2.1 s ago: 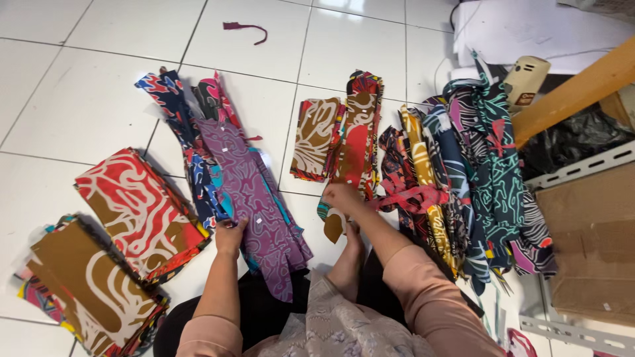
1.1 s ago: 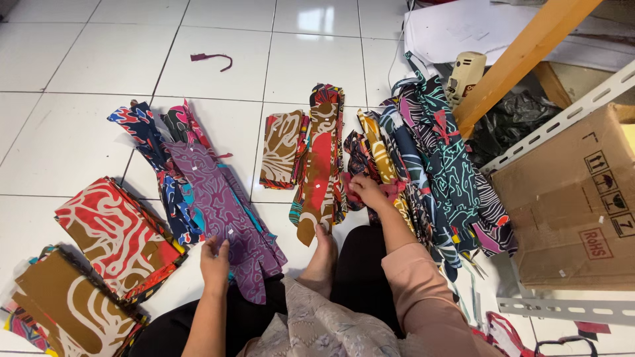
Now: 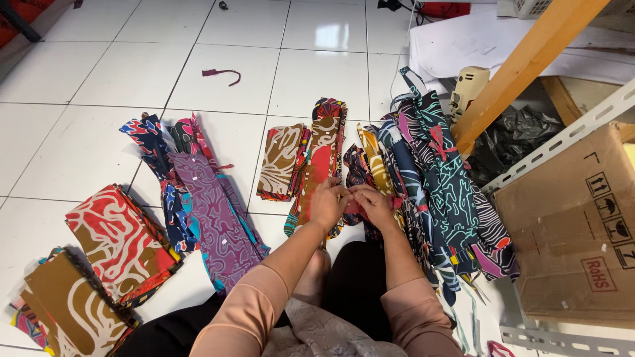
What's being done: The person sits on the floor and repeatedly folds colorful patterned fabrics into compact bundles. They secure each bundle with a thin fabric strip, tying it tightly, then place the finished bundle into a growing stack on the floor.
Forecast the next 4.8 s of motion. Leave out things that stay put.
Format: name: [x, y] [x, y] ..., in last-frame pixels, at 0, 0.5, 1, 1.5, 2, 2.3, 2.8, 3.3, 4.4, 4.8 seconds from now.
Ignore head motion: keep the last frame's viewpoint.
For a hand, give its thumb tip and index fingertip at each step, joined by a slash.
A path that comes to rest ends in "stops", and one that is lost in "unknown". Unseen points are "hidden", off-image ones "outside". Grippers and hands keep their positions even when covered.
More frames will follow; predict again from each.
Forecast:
purple patterned fabric bundle: [215, 218] [215, 218] [215, 218] [215, 218] [206, 229] [210, 227] [217, 229] [219, 231] [223, 249] [217, 242]
thin pink fabric strip: [351, 199] [344, 207] [363, 265] [331, 283] [360, 250] [362, 251] [363, 254] hidden hidden [224, 260]
left hand: [353, 197]/[348, 192] [286, 206]/[285, 206] [280, 286]/[283, 291] [280, 310]/[279, 312] [282, 310]/[283, 311] [281, 309]/[282, 311] [280, 305]/[282, 307] [224, 261]/[226, 259] [195, 254]/[199, 255] [214, 253]/[214, 250]
right hand: [355, 195]/[352, 196] [395, 204]/[392, 202] [431, 238]/[432, 235] [295, 212]/[302, 195] [229, 251]/[241, 230] [233, 249]/[243, 229] [233, 247]/[238, 236] [238, 227]/[235, 225] [249, 237]/[240, 231] [218, 259]/[219, 256]

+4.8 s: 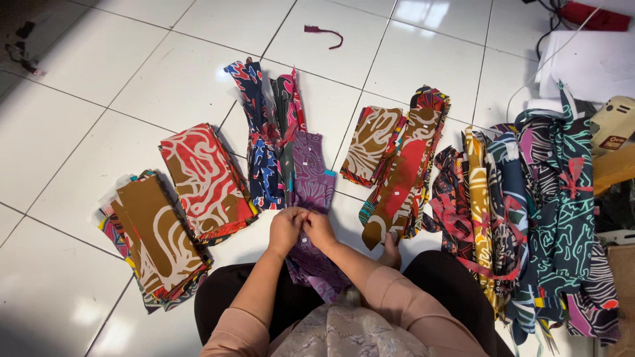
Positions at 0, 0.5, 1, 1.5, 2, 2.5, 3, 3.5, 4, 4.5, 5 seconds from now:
purple patterned fabric bundle: [312, 203] [381, 221] [476, 322] [484, 320] [484, 298] [494, 294] [498, 314] [486, 304] [492, 310] [499, 290] [478, 283]
thin pink fabric strip: [304, 220] [361, 214] [452, 303] [487, 292] [448, 261] [484, 269] [477, 268] [465, 275] [479, 279] [481, 288] [472, 276]
left hand: [301, 212]/[301, 209] [372, 249]/[368, 218] [450, 311]/[451, 274] [452, 277]/[463, 273] [454, 287]/[457, 289] [466, 266]/[475, 274] [466, 273]/[471, 279] [451, 255]/[461, 263] [474, 295]/[482, 292] [431, 279]/[434, 284] [453, 277]/[456, 267]
right hand: [302, 219]/[303, 216] [364, 217]/[355, 207] [449, 298]/[446, 288] [488, 318]/[478, 303] [464, 281]/[465, 252] [506, 345]/[510, 315] [501, 300]/[506, 276] [489, 302]/[491, 296] [486, 285]/[486, 276] [515, 298]/[519, 299] [490, 300]/[493, 299]

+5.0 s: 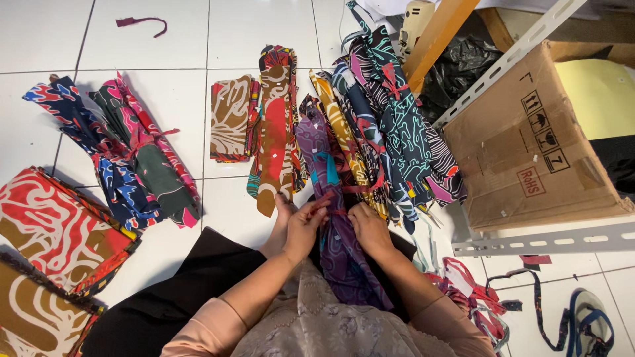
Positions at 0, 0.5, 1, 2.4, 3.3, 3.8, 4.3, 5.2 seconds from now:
purple patterned fabric bundle: [335, 208] [352, 197] [366, 184] [425, 181] [341, 125] [308, 133] [293, 142] [8, 197]
thin pink fabric strip: [334, 205] [339, 205] [334, 211] [347, 237] [336, 222] [331, 224] [330, 224] [267, 208]
left hand: [323, 214]/[324, 204] [334, 210]/[332, 207] [321, 209]/[322, 208] [333, 221]/[330, 203] [332, 215]/[333, 211] [331, 212]/[331, 209] [328, 214]/[328, 207] [248, 177]/[257, 178]
right hand: [351, 218]/[353, 215] [350, 217]/[351, 214] [354, 222]/[359, 220] [337, 226]/[338, 216] [342, 213]/[343, 208] [339, 217]/[335, 210] [336, 227]/[337, 222] [292, 247]/[288, 213]

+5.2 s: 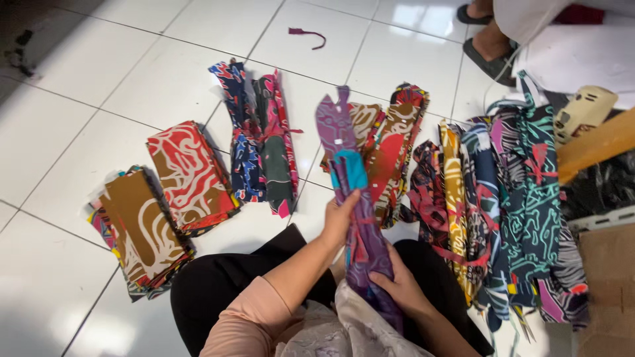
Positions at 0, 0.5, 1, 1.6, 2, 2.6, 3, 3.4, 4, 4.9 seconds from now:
purple patterned fabric bundle: [357, 208] [257, 130] [252, 144] [253, 96] stops
thin pink fabric strip: [361, 226] [267, 134] [259, 141] [259, 141] [259, 141] [259, 141] [259, 141] [259, 141] [259, 141] hidden
red, white and brown fabric piece: [190, 175] [190, 175] [195, 174] [194, 169] [258, 195] [300, 219] [298, 228] [309, 230] [284, 217] [305, 243]
brown fabric piece with cream curves: [142, 226] [142, 226] [142, 226] [142, 226] [142, 226] [145, 220] [137, 217] [142, 212] [319, 227] [268, 195]
small brown and cream fabric piece: [363, 121] [363, 121] [363, 121] [363, 121] [363, 121] [363, 121] [363, 121] [363, 121] [363, 121] [351, 130]
left hand: [357, 191]/[362, 194] [188, 215]/[186, 213] [192, 204]/[180, 206] [181, 185]/[178, 187] [225, 209]/[235, 193] [171, 232]/[154, 217] [149, 237]/[150, 230] [161, 217]/[159, 220] [267, 212]/[300, 213] [253, 193]/[251, 188]
right hand: [371, 274]/[378, 239] [274, 175]/[284, 142] [275, 207]/[275, 184] [278, 220]/[275, 212] [294, 178]/[265, 190] [323, 201]/[310, 191] [317, 212]/[309, 203] [319, 207]/[311, 207] [339, 222]/[325, 210] [318, 147]/[337, 145]

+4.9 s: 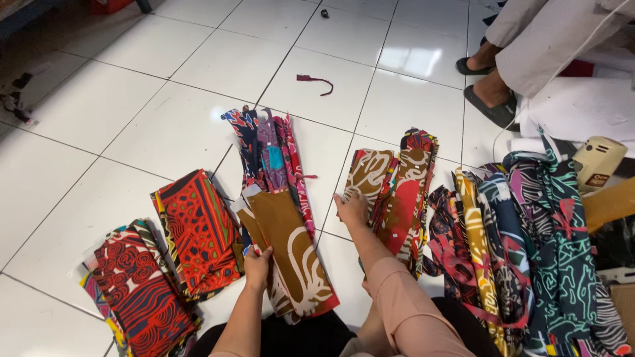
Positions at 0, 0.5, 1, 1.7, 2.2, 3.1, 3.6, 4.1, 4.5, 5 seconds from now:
brown fabric piece with cream curves: [286, 250] [286, 256] [276, 251] [311, 261] stops
small brown and cream fabric piece: [367, 178] [382, 183] [293, 237] [283, 224] [283, 224] [283, 224] hidden hidden hidden hidden
long brown and red fabric piece: [405, 203] [405, 203] [405, 203] [408, 211] [406, 209] [402, 232] [289, 245] [282, 243] [280, 232] [280, 232]
thin pink fabric strip: [498, 321] [498, 321] [498, 321] [498, 321] [498, 321] [498, 321] [498, 321] [498, 321] [513, 311] [532, 299]
left hand: [269, 247]/[266, 241] [273, 254]/[272, 251] [266, 245]/[272, 246] [295, 245]/[289, 239] [374, 251]/[367, 258] [394, 278]/[394, 269] [302, 294]/[302, 294] [292, 283]/[278, 277] [274, 275]/[253, 262] [294, 274]/[288, 258]
right hand: [335, 196]/[354, 193] [372, 191]/[372, 187] [301, 285]/[298, 265] [400, 269]/[402, 255] [396, 262]/[396, 261] [403, 199]/[405, 192] [285, 215]/[287, 191] [396, 216]/[399, 216] [468, 233]/[475, 231] [555, 276]/[554, 277]

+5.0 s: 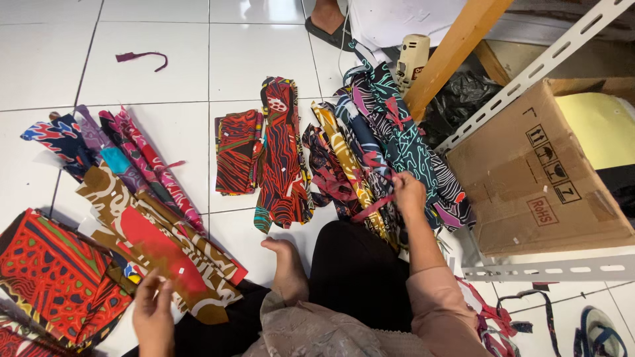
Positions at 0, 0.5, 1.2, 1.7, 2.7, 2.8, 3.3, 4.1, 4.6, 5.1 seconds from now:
long brown and red fabric piece: [156, 243] [156, 243] [165, 254] [182, 243] [315, 262] [329, 244] [334, 260] [334, 263] [346, 253] [341, 254]
thin pink fabric strip: [375, 206] [301, 311] [331, 255] [330, 250] [355, 246] [364, 238] [364, 235] [361, 247] [340, 251] [329, 263]
left hand: [168, 286]/[157, 273] [292, 300]/[298, 293] [282, 308]/[286, 301] [285, 300]/[289, 299] [312, 256]/[309, 247] [324, 248]/[319, 243] [339, 260]/[338, 256] [337, 261]/[337, 253] [349, 267]/[333, 262] [324, 263]/[335, 250]
right hand: [394, 178]/[395, 179] [298, 292]/[296, 289] [197, 264]/[211, 238] [208, 248]/[211, 237] [340, 277]/[334, 243] [357, 273]/[354, 237] [358, 242]/[360, 234] [370, 245]/[370, 240] [335, 240]/[333, 242] [332, 277]/[328, 273]

